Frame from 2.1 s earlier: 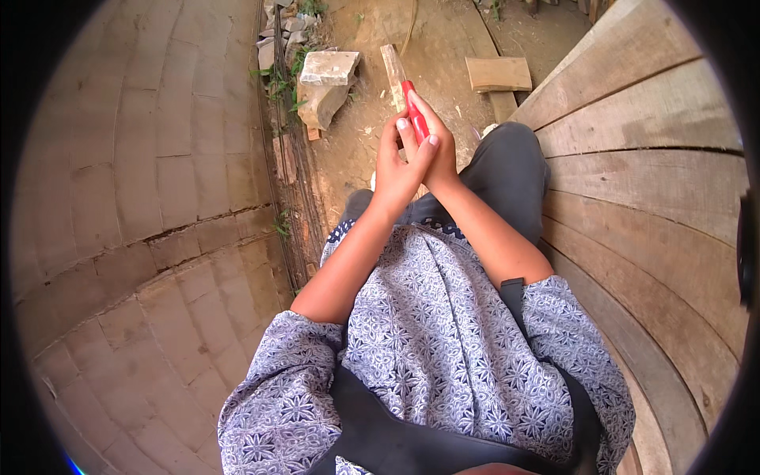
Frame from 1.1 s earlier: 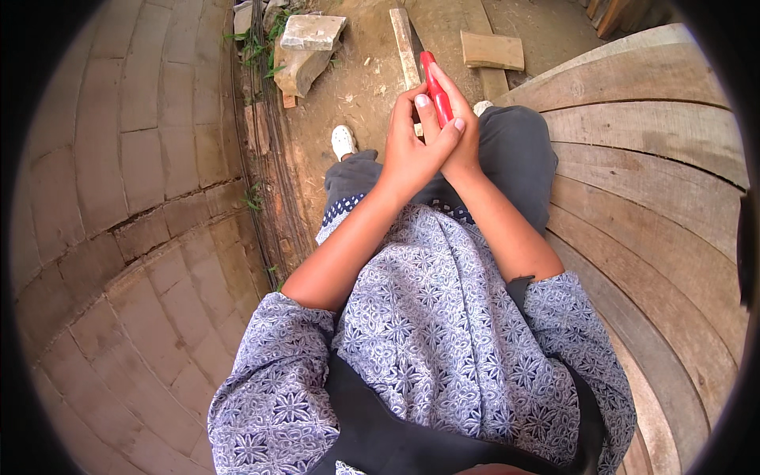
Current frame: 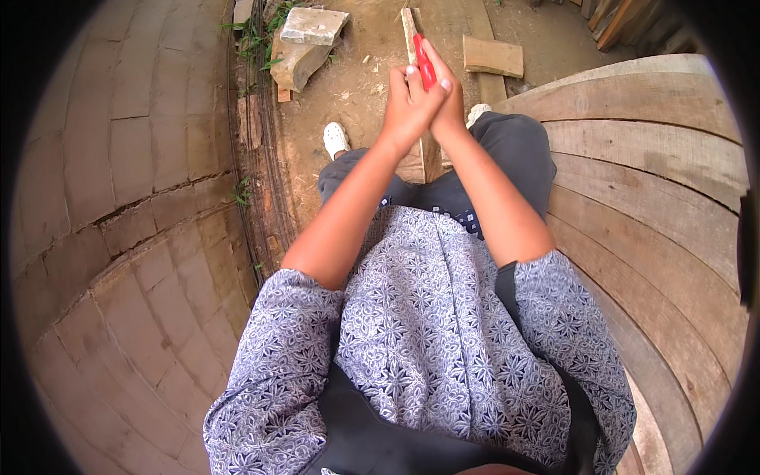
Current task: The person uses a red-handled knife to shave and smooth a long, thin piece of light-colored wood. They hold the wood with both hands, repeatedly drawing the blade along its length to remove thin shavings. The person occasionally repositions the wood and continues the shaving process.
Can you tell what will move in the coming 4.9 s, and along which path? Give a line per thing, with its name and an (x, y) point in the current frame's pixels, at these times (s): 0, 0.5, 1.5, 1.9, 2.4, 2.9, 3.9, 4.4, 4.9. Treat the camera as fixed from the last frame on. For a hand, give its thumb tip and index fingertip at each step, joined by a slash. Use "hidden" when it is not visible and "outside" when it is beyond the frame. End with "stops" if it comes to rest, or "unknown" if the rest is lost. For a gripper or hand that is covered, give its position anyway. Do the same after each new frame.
red-handled hand saw: (420, 47) (461, 94) (424, 36) (442, 109) (419, 29) (426, 76) (416, 36) (426, 98) (416, 34)
left hand: (448, 86)/(416, 70) (487, 174)/(450, 123) (457, 71)/(426, 65) (479, 189)/(440, 146) (447, 59)/(421, 58) (468, 137)/(431, 107) (445, 54)/(418, 54) (466, 168)/(435, 134) (437, 46)/(413, 51)
right hand: (412, 71)/(428, 41) (452, 134)/(469, 101) (416, 55)/(430, 33) (437, 151)/(454, 111) (409, 48)/(424, 28) (424, 107)/(439, 75) (409, 47)/(420, 31) (419, 136)/(433, 101) (402, 44)/(416, 29)

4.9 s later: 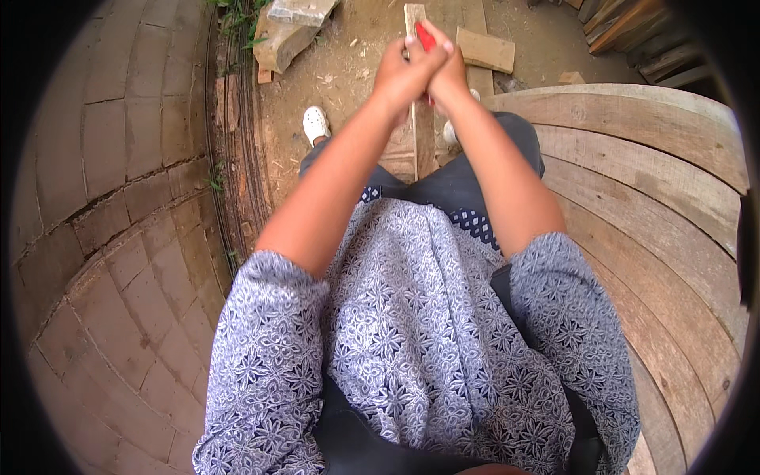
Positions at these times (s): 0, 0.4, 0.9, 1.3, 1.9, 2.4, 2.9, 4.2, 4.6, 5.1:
red-handled hand saw: (423, 33) (439, 83) (421, 47) (451, 88) (556, 186) (606, 202) (685, 190) (483, 180) (471, 204) (457, 237)
left hand: (448, 51)/(416, 50) (487, 146)/(442, 112) (438, 3)/(430, 23) (501, 165)/(467, 128) (521, 402)/(571, 304) (414, 175)/(402, 139) (469, 171)/(459, 159) (281, 153)/(279, 151) (294, 137)/(296, 135) (409, 129)/(445, 130)
right hand: (407, 42)/(420, 27) (430, 111)/(446, 77) (393, 11)/(395, 19) (443, 113)/(452, 82) (550, 318)/(561, 228) (619, 306)/(625, 227) (712, 301)/(717, 230) (469, 192)/(484, 180) (453, 214)/(475, 209) (419, 246)/(446, 250)

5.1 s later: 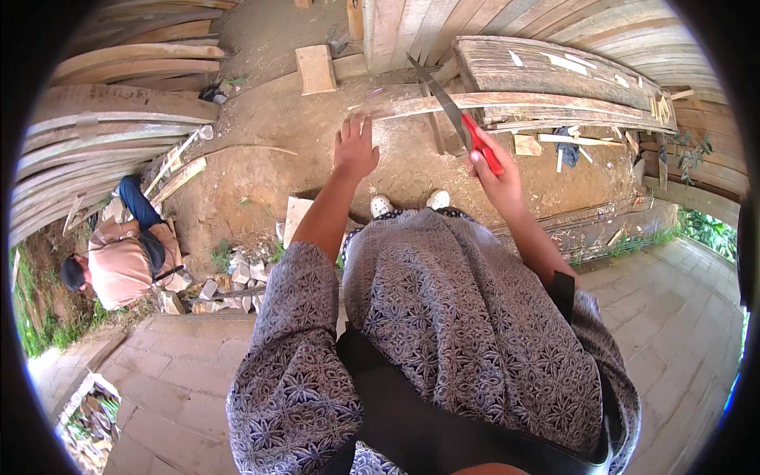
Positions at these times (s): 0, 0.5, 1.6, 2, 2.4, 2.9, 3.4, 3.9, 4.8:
red-handled hand saw: (464, 122) (468, 150) (424, 112) (426, 118) (447, 113) (440, 104) (460, 135) (421, 81) (421, 71)
long thin wooden plank: (517, 101) (517, 101) (431, 51) (414, 57) (454, 26) (467, 19) (443, 27) (450, 20) (439, 18)
left hand: (375, 148)/(370, 119) (389, 135)/(380, 101) (384, 116)/(383, 109) (388, 118)/(387, 112) (396, 116)/(392, 110) (391, 117)/(386, 111) (389, 120)/(385, 114) (389, 111)/(388, 110) (386, 105)/(384, 104)
right hand: (473, 157)/(477, 131) (487, 192)/(486, 166) (433, 141)/(442, 124) (436, 143)/(444, 127) (458, 140)/(470, 123) (451, 139)/(460, 118) (476, 166)/(483, 140) (422, 96)/(431, 85) (426, 85)/(434, 76)

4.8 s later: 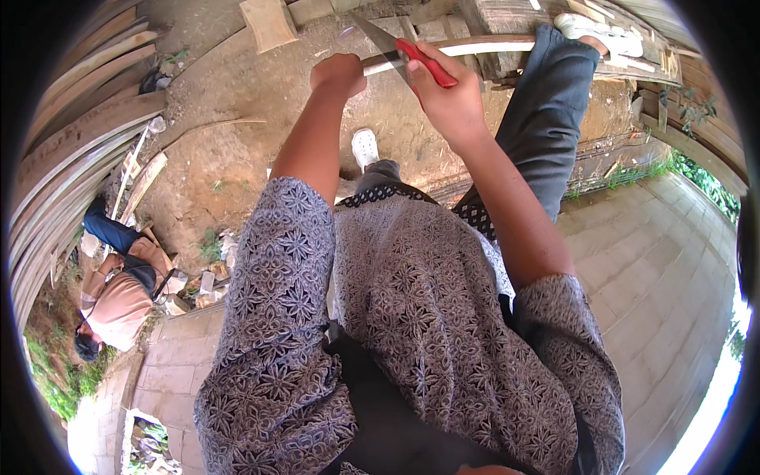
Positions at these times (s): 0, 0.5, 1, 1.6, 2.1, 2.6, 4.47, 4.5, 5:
red-handled hand saw: (401, 50) (455, 146) (400, 46) (450, 148) (430, 103) (409, 68) (457, 144) (427, 95) (408, 71)
long thin wooden plank: (481, 44) (477, 44) (490, 44) (494, 45) (484, 46) (483, 44) (486, 58) stops
left hand: (353, 80)/(349, 75) (352, 81)/(350, 77) (356, 79)/(354, 75) (353, 82)/(348, 77) (356, 87)/(353, 83) (357, 82)/(354, 77) (368, 93)/(357, 82) stops
right hand: (411, 73)/(419, 53) (474, 203)/(486, 162) (411, 54)/(417, 40) (458, 206)/(471, 165) (447, 140)/(456, 112) (417, 106)/(426, 76) (468, 180)/(473, 142) (449, 135)/(451, 105) (421, 97)/(428, 74)

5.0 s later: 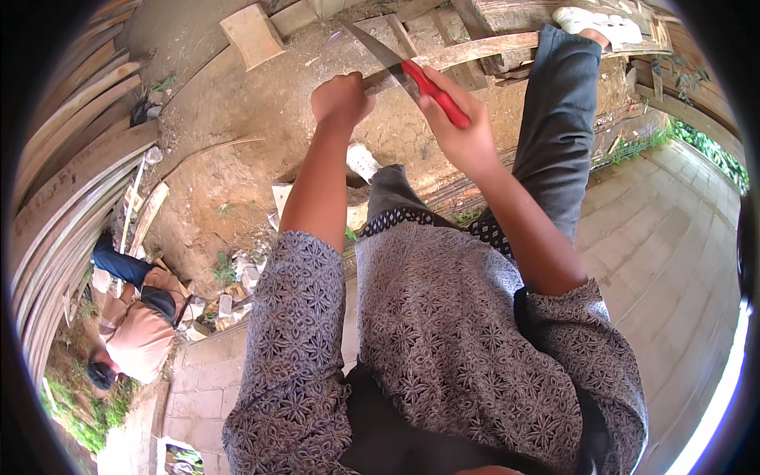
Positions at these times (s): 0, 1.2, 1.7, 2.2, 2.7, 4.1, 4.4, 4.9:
red-handled hand saw: (406, 71) (409, 88) (403, 71) (406, 70) (407, 9) (451, 145) (469, 160) (409, 92)
right hand: (422, 98)/(426, 72) (424, 127)/(431, 97) (421, 84)/(423, 67) (426, 72)/(422, 58) (403, 5)/outside (473, 195)/(480, 158) (493, 205)/(497, 166) (418, 133)/(426, 105)

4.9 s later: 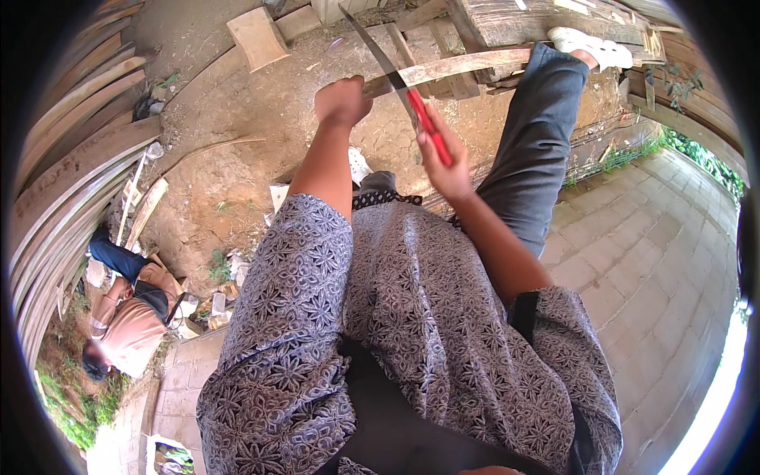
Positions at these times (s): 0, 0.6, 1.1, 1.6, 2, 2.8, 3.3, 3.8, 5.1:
red-handled hand saw: (411, 95) (407, 81) (410, 75) (401, 71) (456, 152) (412, 74) (404, 102) (423, 105) (472, 184)
long thin wooden plank: (481, 61) (485, 58) (480, 53) (483, 49) (480, 53) (484, 56) (480, 51) (495, 49) (473, 57)
left hand: (365, 100)/(359, 91) (365, 102)/(358, 88) (366, 101)/(354, 99) (361, 81)/(350, 78) (369, 87)/(354, 84) (367, 91)/(357, 90) (359, 94)/(350, 89) (367, 106)/(351, 100) (369, 104)/(357, 98)
right hand: (418, 132)/(425, 107) (414, 111)/(422, 85) (420, 110)/(425, 85) (405, 106)/(413, 74) (466, 199)/(476, 161) (416, 100)/(420, 79) (409, 142)/(419, 107) (417, 132)/(422, 97) (494, 230)/(499, 190)

